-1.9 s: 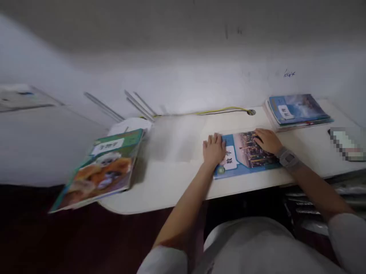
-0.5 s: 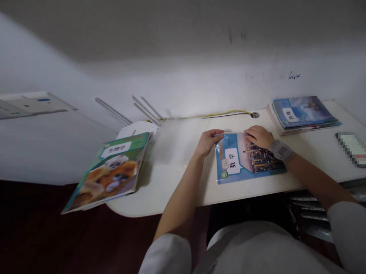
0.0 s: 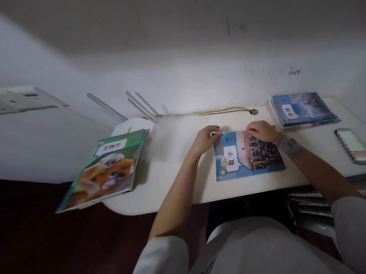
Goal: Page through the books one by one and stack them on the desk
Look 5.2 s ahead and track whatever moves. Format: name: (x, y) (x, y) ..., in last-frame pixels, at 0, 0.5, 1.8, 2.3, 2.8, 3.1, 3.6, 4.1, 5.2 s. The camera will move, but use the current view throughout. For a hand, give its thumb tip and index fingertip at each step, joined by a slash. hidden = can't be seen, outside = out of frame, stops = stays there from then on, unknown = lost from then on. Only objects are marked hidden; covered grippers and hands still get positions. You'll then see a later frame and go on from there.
left hand: (222, 134)/(222, 134) (236, 130)/(238, 134) (224, 137)/(221, 140) (235, 134)/(235, 136) (236, 132)/(233, 136) (243, 135)/(241, 129) (250, 138)/(247, 133) (244, 136)/(241, 136) (225, 138)/(216, 135)
right hand: (247, 131)/(247, 134) (242, 128)/(243, 132) (261, 129)/(264, 132) (259, 129)/(263, 132) (246, 132)/(249, 134) (247, 131)/(249, 132) (248, 129)/(249, 129) (259, 127)/(260, 129) (261, 134)/(262, 126)

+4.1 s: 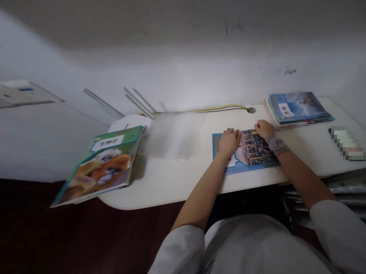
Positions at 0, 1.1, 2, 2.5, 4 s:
blue math textbook: (246, 151) (246, 153) (252, 158) (283, 138) (291, 114)
left hand: (241, 134)/(239, 135) (222, 136)/(214, 133) (220, 160)/(221, 160) (236, 157)/(230, 143) (167, 140)/(163, 133)
right hand: (256, 125)/(257, 128) (258, 132)/(259, 125) (256, 133)/(256, 127) (284, 127)/(279, 120) (256, 149)/(253, 142)

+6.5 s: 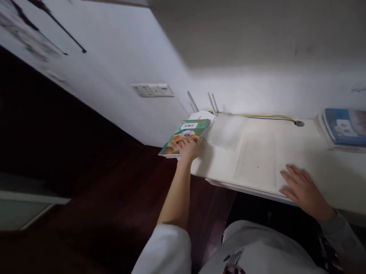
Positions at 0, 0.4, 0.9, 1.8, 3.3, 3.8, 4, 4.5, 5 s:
green biology textbook with monkeys: (184, 138) (182, 139) (207, 144) (253, 155) (258, 154) (268, 156) stops
left hand: (202, 146)/(191, 139) (184, 140)/(185, 140) unknown
right hand: (283, 189)/(282, 175) (275, 191)/(275, 175) (276, 184)/(275, 172) (279, 182)/(276, 172) (277, 185)/(275, 172) (309, 175)/(314, 166) (311, 178)/(320, 169) (317, 178)/(317, 170) (321, 177)/(315, 170)

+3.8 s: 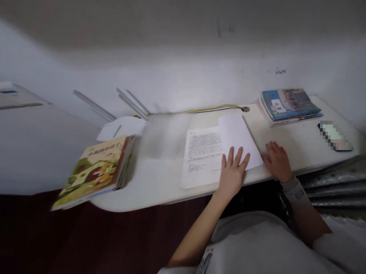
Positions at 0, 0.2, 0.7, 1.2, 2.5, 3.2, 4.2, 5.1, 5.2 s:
green biology textbook with monkeys: (221, 152) (223, 153) (223, 153) (225, 152) (230, 154) (231, 154) (241, 152) (227, 158) (228, 158)
left hand: (239, 169)/(248, 155) (246, 168)/(252, 159) (248, 168)/(254, 160) (253, 163)/(256, 156) (226, 159)/(223, 146) (189, 162)/(180, 151) (208, 155)/(211, 155) (186, 165)/(189, 162) (186, 164)/(187, 161)
right hand: (261, 157)/(263, 147) (263, 159)/(269, 148) (267, 156)/(266, 149) (270, 155)/(265, 150) (260, 159)/(255, 151) (259, 161)/(256, 152) (252, 168)/(247, 156) (243, 170)/(244, 161) (245, 169)/(246, 160)

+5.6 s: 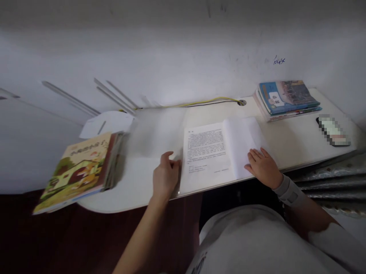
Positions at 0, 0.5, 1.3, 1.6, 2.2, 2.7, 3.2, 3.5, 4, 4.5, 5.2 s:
green biology textbook with monkeys: (226, 154) (227, 152) (228, 151) (228, 151) (230, 151) (230, 152) (230, 151) (231, 146) (250, 145) stops
clear plastic book cover: (223, 155) (224, 154) (225, 153) (225, 153) (227, 153) (202, 153) stops
left hand: (178, 161)/(174, 152) (181, 162)/(184, 154) (183, 160)/(188, 154) (185, 145)/(180, 139) (187, 150)/(180, 142) (187, 150)/(183, 143) (191, 150)/(192, 152) (209, 126)/(208, 133) (237, 157)/(230, 144) (246, 173)/(236, 148) (246, 171)/(236, 147)
right hand: (246, 165)/(246, 155) (244, 163)/(242, 152) (242, 154)/(244, 144) (236, 142)/(235, 134) (237, 141)/(238, 129) (243, 163)/(239, 151) (230, 188)/(233, 159) (243, 165)/(237, 146) (268, 141)/(266, 134) (264, 149)/(266, 136) (267, 144)/(261, 130)

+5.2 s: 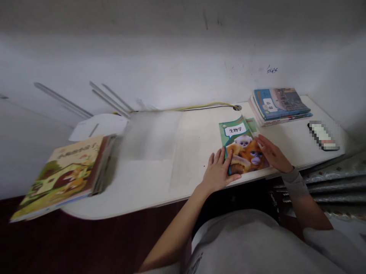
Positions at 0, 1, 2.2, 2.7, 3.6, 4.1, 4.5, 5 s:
green biology textbook with monkeys: (243, 148) (237, 148) (232, 149) (232, 149) (235, 150) (234, 151) (232, 154) (231, 157)
clear plastic book cover: (197, 156) (197, 156) (192, 153) (190, 154) (190, 154) (189, 153) (189, 158) (192, 171)
left hand: (240, 175)/(231, 151) (196, 176)/(194, 160) (201, 175)/(201, 160) (202, 175)/(203, 161) (200, 175)/(204, 164) (200, 175)/(206, 166) (199, 177)/(204, 167) (174, 145)/(177, 137)
right hand: (260, 148)/(255, 135) (222, 160)/(221, 149) (209, 156)/(205, 145) (215, 158)/(210, 144) (210, 135)/(210, 128) (209, 130)/(209, 124) (200, 128)/(198, 127) (201, 130)/(196, 129)

